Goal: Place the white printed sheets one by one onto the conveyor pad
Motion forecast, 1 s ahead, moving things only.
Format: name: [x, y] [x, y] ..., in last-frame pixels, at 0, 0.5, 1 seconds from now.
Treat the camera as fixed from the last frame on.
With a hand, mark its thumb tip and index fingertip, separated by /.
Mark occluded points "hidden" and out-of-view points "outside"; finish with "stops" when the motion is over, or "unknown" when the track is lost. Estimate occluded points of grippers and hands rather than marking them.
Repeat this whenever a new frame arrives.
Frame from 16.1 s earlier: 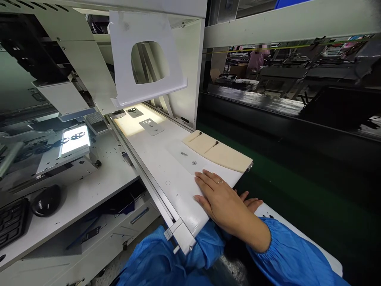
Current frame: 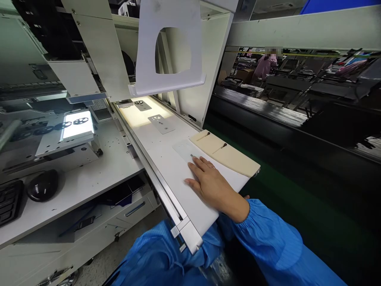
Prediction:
right hand: [186, 179]/[189, 163] [187, 176]/[190, 160] [258, 224]/[250, 213]

